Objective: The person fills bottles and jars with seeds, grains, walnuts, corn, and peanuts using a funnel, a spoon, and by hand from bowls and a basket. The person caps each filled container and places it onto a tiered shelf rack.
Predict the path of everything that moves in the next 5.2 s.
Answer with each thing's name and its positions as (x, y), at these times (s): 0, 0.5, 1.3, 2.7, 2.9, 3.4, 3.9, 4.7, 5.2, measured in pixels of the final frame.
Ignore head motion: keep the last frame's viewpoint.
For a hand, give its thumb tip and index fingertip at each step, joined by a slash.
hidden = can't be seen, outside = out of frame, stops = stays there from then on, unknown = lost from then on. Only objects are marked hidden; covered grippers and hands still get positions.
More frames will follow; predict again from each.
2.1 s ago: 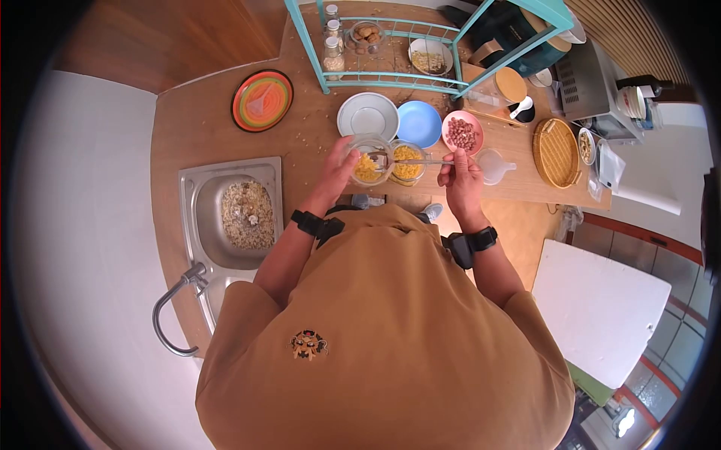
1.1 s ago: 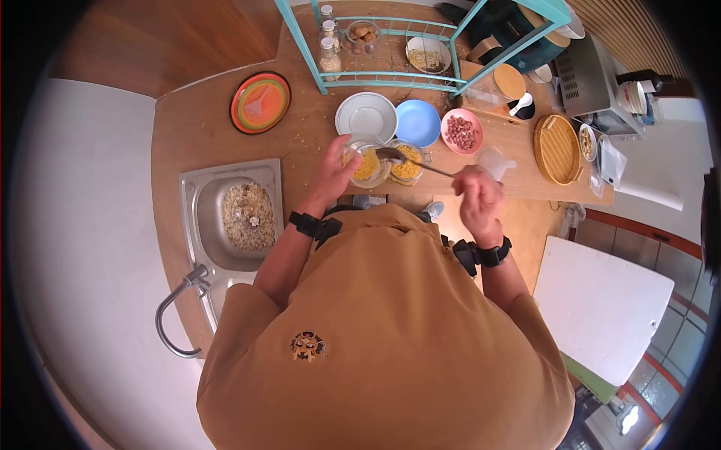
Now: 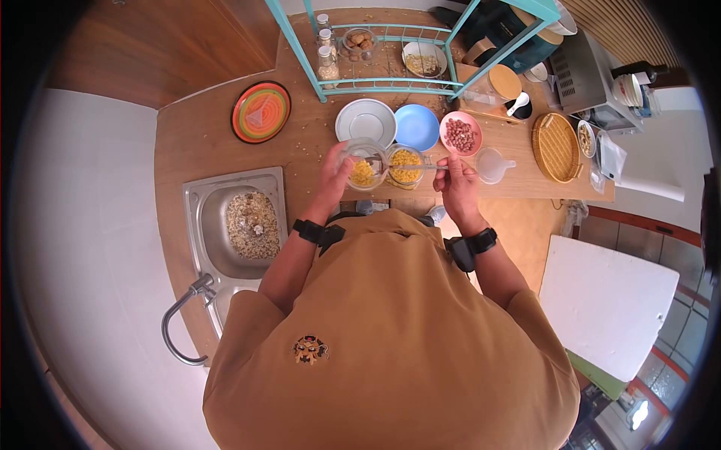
clear glass cup: (363, 164) (358, 163) (371, 166) (368, 161) (378, 155) (397, 147) (408, 156) (411, 162) (410, 163)
long metal spoon: (406, 166) (439, 166) (391, 175) (432, 169) (435, 172) (447, 177) (449, 179) (458, 182) (481, 171)
left hand: (347, 158)/(348, 144) (346, 157)/(344, 144) (367, 166)/(355, 141) (359, 154)/(354, 137) (374, 156)/(364, 132) (402, 167)/(393, 128) (409, 180)/(417, 151) (404, 176)/(419, 178) (406, 183)/(420, 176)
right hand: (455, 155)/(439, 164) (469, 170)/(462, 174) (405, 187)/(409, 183) (457, 181)/(455, 181) (454, 188)/(453, 188) (471, 188)/(467, 191) (472, 188)/(466, 190) (485, 191)/(473, 193) (516, 192)/(501, 189)

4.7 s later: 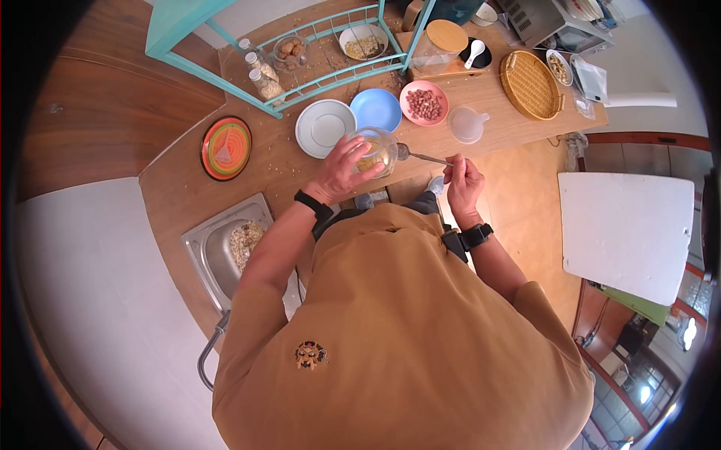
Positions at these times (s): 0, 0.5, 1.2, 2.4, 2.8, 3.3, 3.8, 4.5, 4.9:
clear glass cup: (371, 152) (369, 153) (313, 139) (271, 163) stops
long metal spoon: (424, 156) (447, 136) (428, 110) stops
round glass jar lid: (337, 176) (337, 176) (337, 176) (337, 176) (337, 176) (330, 173) (378, 155) (385, 155) (385, 151)
left hand: (368, 168)/(381, 166) (373, 174)/(380, 164) (298, 145)/(296, 133) (261, 165)/(265, 169) (260, 178)/(265, 182) (323, 176)/(321, 174) (382, 165)/(372, 138) (389, 164)/(382, 137) (398, 159)/(379, 134)
right hand: (456, 156)/(445, 162) (492, 146)/(476, 148) (451, 123)/(444, 124) (413, 147)/(411, 151) (397, 141)/(396, 145) (401, 141)/(402, 144) (410, 141)/(405, 148) stops

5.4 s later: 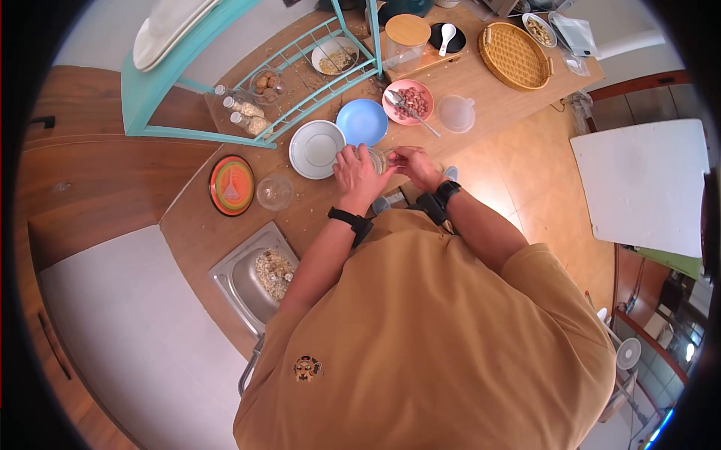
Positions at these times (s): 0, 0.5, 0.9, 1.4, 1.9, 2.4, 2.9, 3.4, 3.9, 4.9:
left hand: (390, 170)/(363, 147) (391, 172)/(365, 149) (380, 175)/(360, 145) (380, 180)/(363, 147) (375, 177)/(351, 147) (384, 181)/(364, 145) (379, 179)/(365, 146) (381, 169)/(366, 147) (383, 162)/(371, 147) (372, 170)/(352, 126)
right hand: (397, 147)/(392, 154) (384, 162)/(386, 161) (380, 161)/(382, 159) (401, 146)/(395, 151) (398, 148)/(393, 156) (398, 149)/(396, 156) (392, 155)/(392, 161) (387, 163)/(392, 161) (398, 154)/(397, 161) (390, 178)/(388, 136)

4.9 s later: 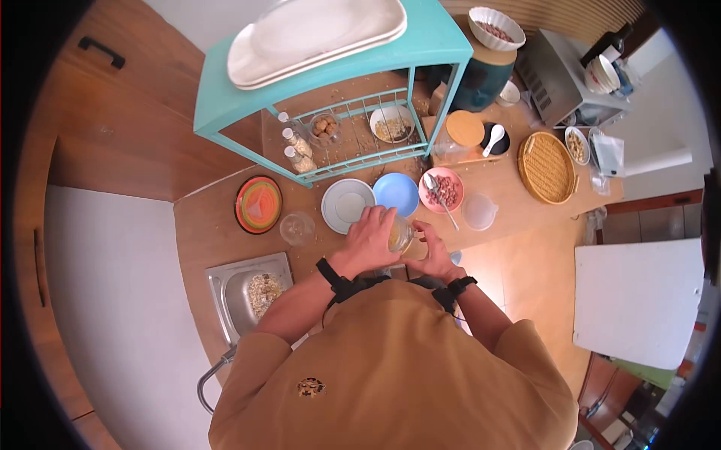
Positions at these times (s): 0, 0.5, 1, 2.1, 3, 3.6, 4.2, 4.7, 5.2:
clear glass cup: (297, 228) hidden hidden hidden hidden (297, 226) (311, 249) (385, 251) (395, 239)
long metal spoon: (442, 200) (442, 200) (442, 200) (442, 200) (442, 200) (442, 200) (440, 199) (454, 197) (469, 198)
glass jar of corn: (398, 236) (383, 120) (374, 115) (371, 118) (366, 118) stops
round glass jar lid: (395, 234) (373, 101) (372, 95) (369, 102) (361, 105) stops
translucent plastic funnel: (479, 211) (479, 211) (479, 211) (479, 211) (479, 211) (485, 207) (494, 204) stops
left hand: (396, 250)/(393, 207) (384, 120)/(368, 75) (383, 108)/(365, 82) (385, 112)/(358, 92) (402, 241)/(395, 228) (308, 231)/(282, 219) (320, 258)/(297, 242) (391, 263)/(380, 235) (398, 254)/(390, 224)
right hand: (407, 259)/(417, 223) (461, 269)/(471, 251) (489, 314)/(492, 310) (484, 331)/(484, 331) (487, 259)/(502, 252) (493, 206)/(502, 200) (458, 221)/(462, 222) (468, 221)/(465, 224) (483, 215)/(482, 220)

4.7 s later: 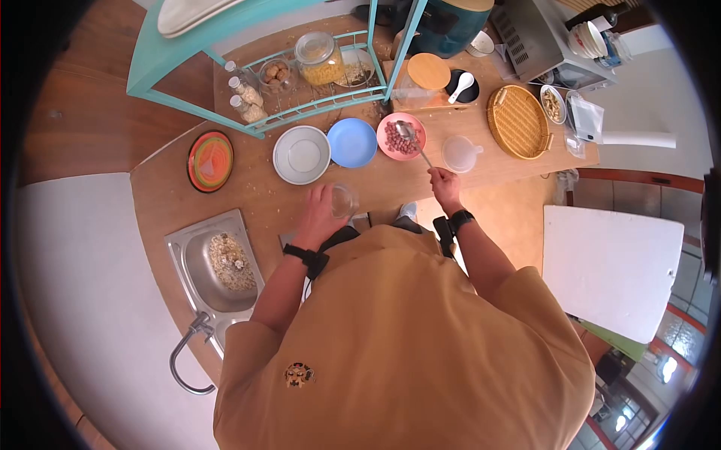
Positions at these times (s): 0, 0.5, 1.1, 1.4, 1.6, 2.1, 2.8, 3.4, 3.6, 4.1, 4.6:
clear glass cup: (340, 201) (350, 188) (361, 185) (366, 183) (371, 181) (376, 181) stops
long metal spoon: (416, 144) (432, 145) (426, 151) (430, 148) (424, 156) (403, 176) (418, 146) (419, 162) (404, 177) (431, 144) (417, 155)
left hand: (346, 214)/(333, 184) (354, 204)/(344, 172) (367, 200)/(349, 170) (373, 200)/(356, 168) (378, 197)/(360, 165) stops
right hand: (431, 170)/(427, 173) (447, 164)/(446, 169) (442, 162)/(437, 166) (448, 160)/(443, 166) (445, 167)/(441, 175) (430, 185)/(431, 187) (435, 160)/(434, 162) (444, 174)/(439, 180) (432, 185)/(431, 187) (452, 161)/(452, 167) (431, 169)/(428, 175)

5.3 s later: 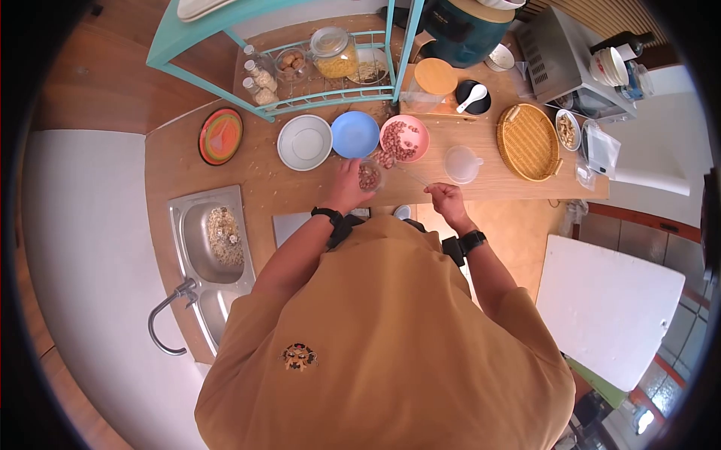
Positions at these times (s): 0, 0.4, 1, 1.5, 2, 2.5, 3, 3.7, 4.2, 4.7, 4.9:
long metal spoon: (404, 173) (395, 175) (423, 144) (424, 151) (406, 170) (395, 177) (420, 156) (427, 151) (400, 180) (393, 171) (430, 144)
right hand: (430, 186)/(427, 193) (421, 191)/(423, 194) (436, 159)/(436, 159) (440, 167)/(435, 171) (433, 183)/(427, 190) (423, 189)/(423, 192) (435, 172)/(437, 178) (445, 169)/(439, 174) (423, 190)/(421, 194) (427, 187)/(427, 189) (444, 163)/(445, 170)

